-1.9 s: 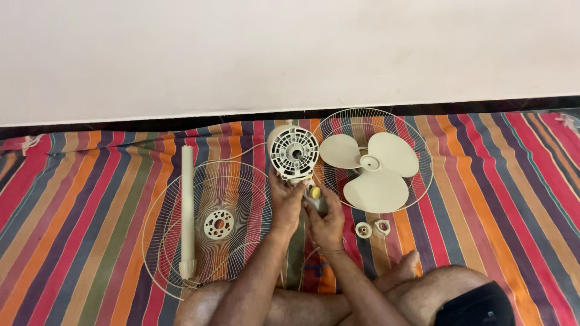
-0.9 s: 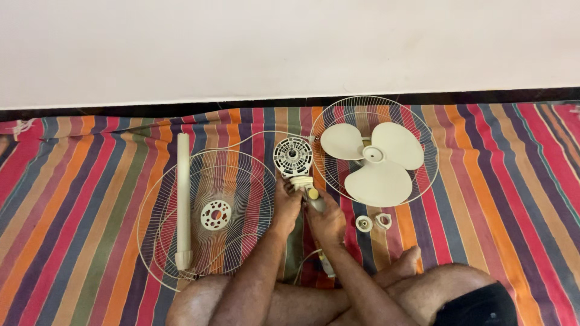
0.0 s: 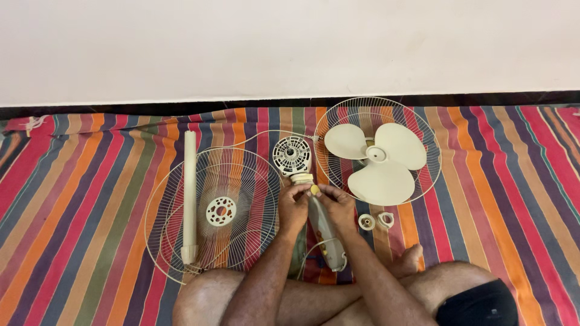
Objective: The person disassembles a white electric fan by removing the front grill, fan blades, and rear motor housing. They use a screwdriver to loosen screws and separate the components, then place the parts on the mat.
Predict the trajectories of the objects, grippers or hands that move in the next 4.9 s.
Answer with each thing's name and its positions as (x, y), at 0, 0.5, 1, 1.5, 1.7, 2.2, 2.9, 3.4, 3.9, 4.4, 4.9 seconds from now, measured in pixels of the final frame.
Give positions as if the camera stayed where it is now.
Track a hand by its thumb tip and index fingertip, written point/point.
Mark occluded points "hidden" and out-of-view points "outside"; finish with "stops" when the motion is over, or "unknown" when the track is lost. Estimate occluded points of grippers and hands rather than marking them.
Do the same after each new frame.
right hand: (318, 194)/(320, 186) (320, 189)/(315, 183) (320, 197)/(322, 190) (319, 193)/(323, 188) (318, 193)/(320, 187) (321, 197)/(320, 186) (321, 199)/(325, 189) (325, 196)/(321, 184) (322, 196)/(324, 185) (321, 194)/(326, 188) (313, 206)/(324, 186)

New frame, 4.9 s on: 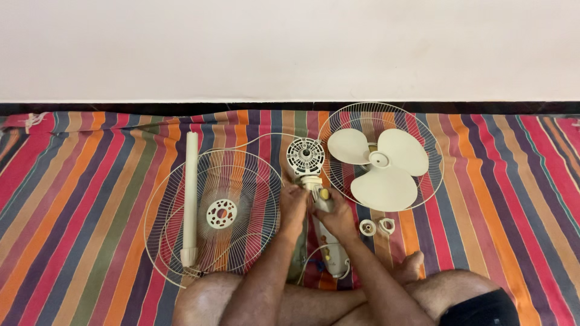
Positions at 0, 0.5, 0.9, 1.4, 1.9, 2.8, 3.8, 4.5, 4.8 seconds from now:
white fan motor with control column: (313, 185) (312, 183) (311, 179) (306, 169) (307, 172) (310, 171) (311, 168) (308, 167) (317, 171)
left hand: (311, 185)/(307, 191) (296, 167)/(299, 171) (291, 158)/(296, 164) (275, 144)/(285, 137) (275, 147)/(286, 137) (286, 148)/(266, 122) (284, 146)/(251, 130) (272, 141)/(277, 126) (305, 160)/(310, 139)
right hand: (313, 210)/(324, 190) (313, 209)/(326, 189) (314, 208)/(323, 187) (317, 206)/(326, 172) (322, 206)/(327, 185) (325, 205)/(333, 181) (326, 202)/(344, 175) (337, 214)/(336, 178) (345, 223)/(340, 184)

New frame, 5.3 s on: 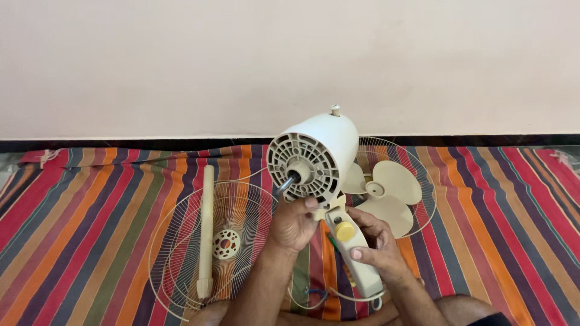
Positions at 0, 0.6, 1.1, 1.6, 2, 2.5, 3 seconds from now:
left hand: (314, 200)/(314, 175) (287, 209)/(306, 175) (293, 204)/(306, 163) (295, 202)/(296, 151) (302, 201)/(279, 144) (307, 196)/(275, 143) (307, 199)/(272, 141)
right hand: (356, 252)/(342, 212) (360, 255)/(337, 217) (356, 246)/(339, 213) (353, 244)/(344, 207) (349, 241)/(347, 201) (342, 243)/(351, 200) (340, 244)/(352, 202)

